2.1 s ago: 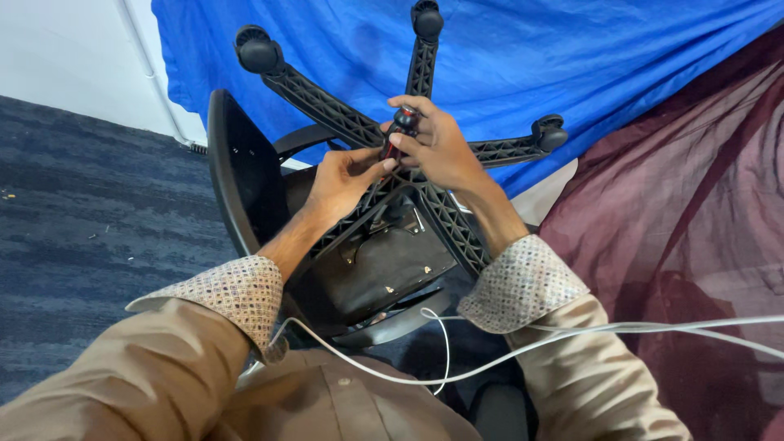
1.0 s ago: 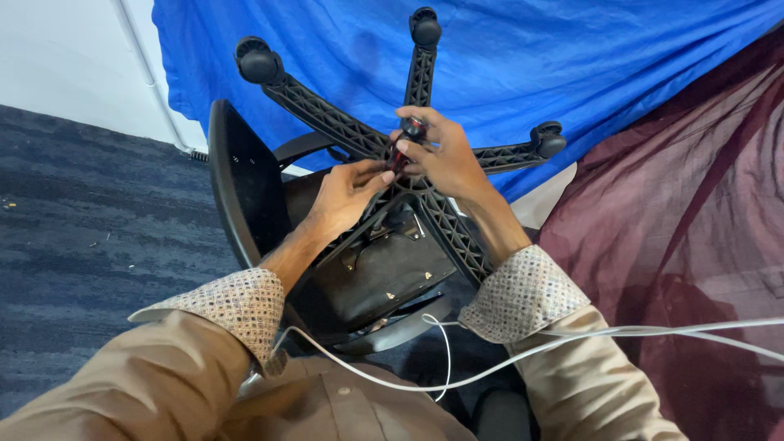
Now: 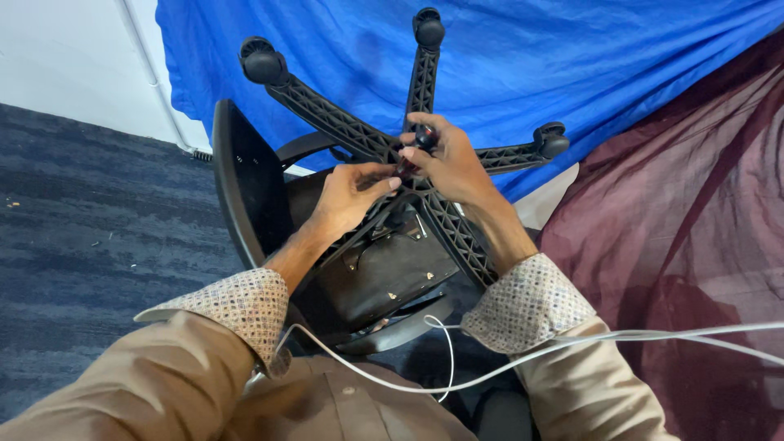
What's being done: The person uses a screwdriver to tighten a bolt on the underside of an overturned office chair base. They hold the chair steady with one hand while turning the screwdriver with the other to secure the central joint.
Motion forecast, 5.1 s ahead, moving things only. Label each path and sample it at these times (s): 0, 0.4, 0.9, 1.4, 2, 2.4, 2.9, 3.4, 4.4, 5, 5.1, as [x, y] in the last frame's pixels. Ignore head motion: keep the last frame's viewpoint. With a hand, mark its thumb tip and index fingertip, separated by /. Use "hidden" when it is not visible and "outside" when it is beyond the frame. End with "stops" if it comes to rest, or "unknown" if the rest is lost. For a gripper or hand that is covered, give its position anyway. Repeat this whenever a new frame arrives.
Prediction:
right hand: [400, 148]/[404, 116] [390, 136]/[407, 130] [392, 141]/[423, 139] [390, 143]/[421, 140] [397, 139]/[418, 147] [397, 149]/[428, 149] [400, 151]/[421, 136] [401, 142]/[410, 126] [410, 146]/[410, 115] [403, 145]/[409, 121] [397, 143]/[422, 129]

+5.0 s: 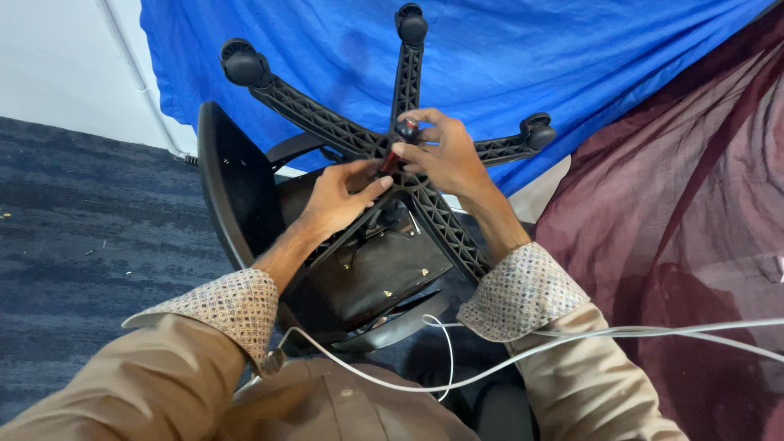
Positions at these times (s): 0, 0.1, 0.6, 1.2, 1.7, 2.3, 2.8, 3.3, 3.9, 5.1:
right hand: [396, 146]/[402, 122] [391, 144]/[415, 130] [391, 147]/[410, 127] [390, 142]/[420, 138] [392, 147]/[414, 134] [390, 141]/[420, 137] [387, 142]/[420, 137] [390, 144]/[420, 140] [390, 143]/[421, 141] [384, 140]/[411, 127]

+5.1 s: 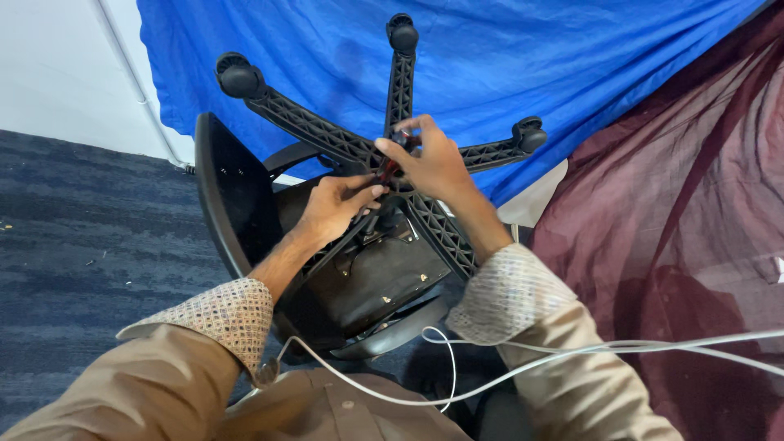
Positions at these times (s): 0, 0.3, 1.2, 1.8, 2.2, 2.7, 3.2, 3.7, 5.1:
red and black screwdriver: [391, 162] [390, 162] [390, 156] [415, 145] [408, 152] [392, 155] [384, 155] [386, 157] [393, 162]
left hand: [381, 191]/[384, 181] [382, 196]/[374, 181] [374, 187]/[372, 175] [347, 218]/[358, 211] [348, 223]/[356, 219] [376, 182]/[369, 169] [378, 181]/[378, 168] [381, 190]/[374, 173] [378, 195]/[369, 181]
right hand: [379, 147]/[406, 133] [381, 152]/[405, 133] [376, 142]/[400, 134] [424, 111]/[443, 105] [404, 131]/[424, 122] [393, 144]/[387, 110] [373, 141]/[378, 116] [368, 142]/[384, 118] [386, 151]/[412, 145]

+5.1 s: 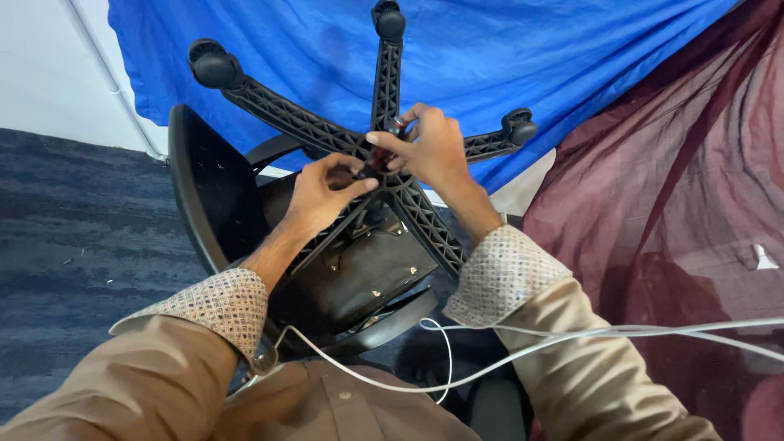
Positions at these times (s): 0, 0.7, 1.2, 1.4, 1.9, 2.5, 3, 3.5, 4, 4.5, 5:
left hand: [368, 186]/[359, 172] [370, 181]/[370, 171] [372, 183]/[368, 173] [374, 178]/[378, 167] [369, 176]/[373, 169] [367, 178]/[368, 168] [370, 178]/[371, 168] [368, 177]/[370, 167] [363, 178]/[362, 170] stops
right hand: [376, 141]/[402, 135] [369, 132]/[401, 132] [368, 136]/[400, 138] [369, 143]/[375, 113] [370, 140]/[380, 113] [371, 148]/[372, 124] [372, 141]/[379, 114] [375, 137]/[383, 113] [369, 138]/[399, 125] [365, 135]/[405, 131] [360, 130]/[395, 129]

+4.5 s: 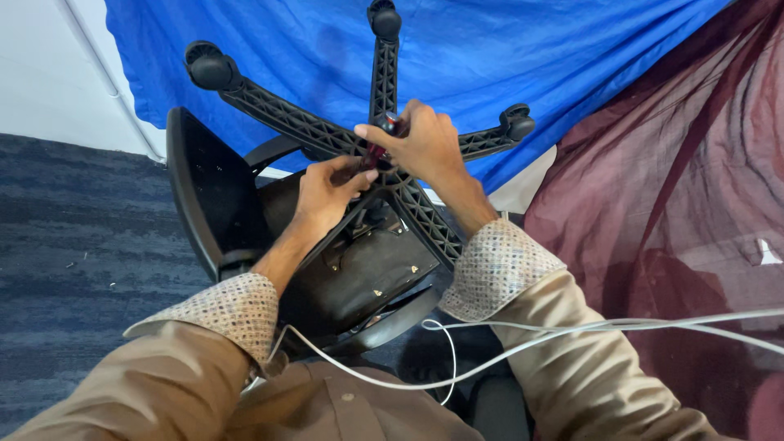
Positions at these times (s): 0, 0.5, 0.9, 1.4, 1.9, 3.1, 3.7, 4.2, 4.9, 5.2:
red and black screwdriver: [377, 147] [371, 144] [373, 142] [374, 142] [366, 135] [359, 139] [359, 141] [360, 138] [362, 146] [362, 148]
left hand: [372, 176]/[368, 166] [366, 173]/[364, 165] [365, 174]/[365, 167] [366, 170]/[364, 162] [357, 166]/[357, 156] [351, 171]/[353, 163] [353, 173]/[358, 164] [351, 166]/[355, 164] [353, 174]/[352, 163] [354, 178]/[355, 171]
right hand: [366, 136]/[406, 131] [360, 131]/[396, 130] [371, 136]/[374, 110] [367, 139]/[366, 109] [361, 132]/[364, 105] [350, 132]/[355, 98] [351, 134]/[354, 102] [343, 136]/[349, 96] [348, 141]/[364, 115] [338, 138]/[369, 119]

